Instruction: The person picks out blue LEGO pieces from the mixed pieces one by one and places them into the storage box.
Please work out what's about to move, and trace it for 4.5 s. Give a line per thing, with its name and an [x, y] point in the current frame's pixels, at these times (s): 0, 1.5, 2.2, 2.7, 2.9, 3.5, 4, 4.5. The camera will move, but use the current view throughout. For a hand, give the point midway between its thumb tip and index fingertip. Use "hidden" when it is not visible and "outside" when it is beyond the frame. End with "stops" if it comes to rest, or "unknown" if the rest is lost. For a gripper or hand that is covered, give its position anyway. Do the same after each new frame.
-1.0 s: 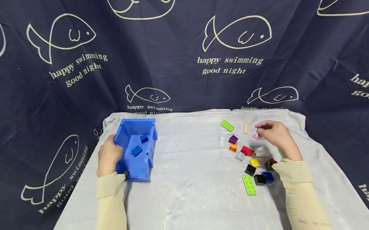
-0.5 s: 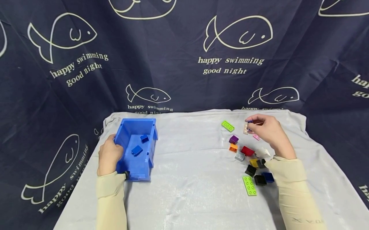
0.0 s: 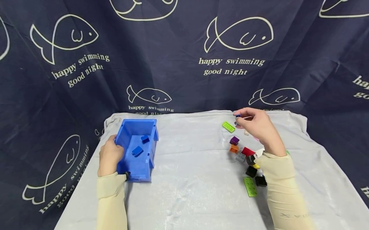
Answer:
small blue LEGO brick: [238, 116] [185, 118] [162, 117] [147, 118] [140, 121] [128, 124] [130, 127] hidden
right hand: [240, 117] [186, 120] [162, 118] [148, 121] [141, 123] [128, 126] [129, 129] [134, 135]

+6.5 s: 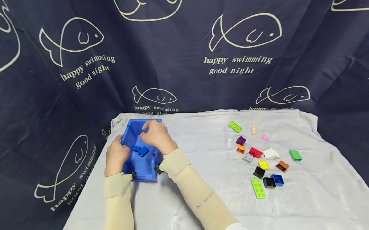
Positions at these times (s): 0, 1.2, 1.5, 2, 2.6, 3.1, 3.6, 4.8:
right hand: [145, 132] [178, 124] [193, 125] [215, 125] [240, 131] [264, 139] [278, 149] [279, 175]

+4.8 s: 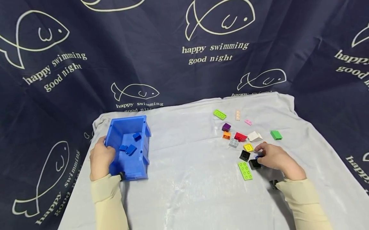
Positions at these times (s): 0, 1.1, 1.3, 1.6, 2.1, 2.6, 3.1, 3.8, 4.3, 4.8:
square blue LEGO brick: [259, 158] [262, 157] [263, 156] [264, 156] [264, 153] [258, 146] [247, 137] [218, 130] [188, 127] [155, 131]
right hand: [262, 157] [263, 160] [264, 160] [265, 159] [265, 156] [258, 148] [247, 139] [220, 131] [189, 129] [158, 133]

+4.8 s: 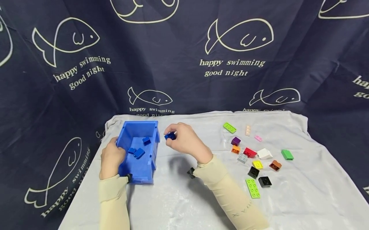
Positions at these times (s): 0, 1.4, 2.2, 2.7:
square blue LEGO brick: [170, 136] [131, 139] hidden hidden
right hand: [170, 138] [130, 142] [130, 142] [129, 145]

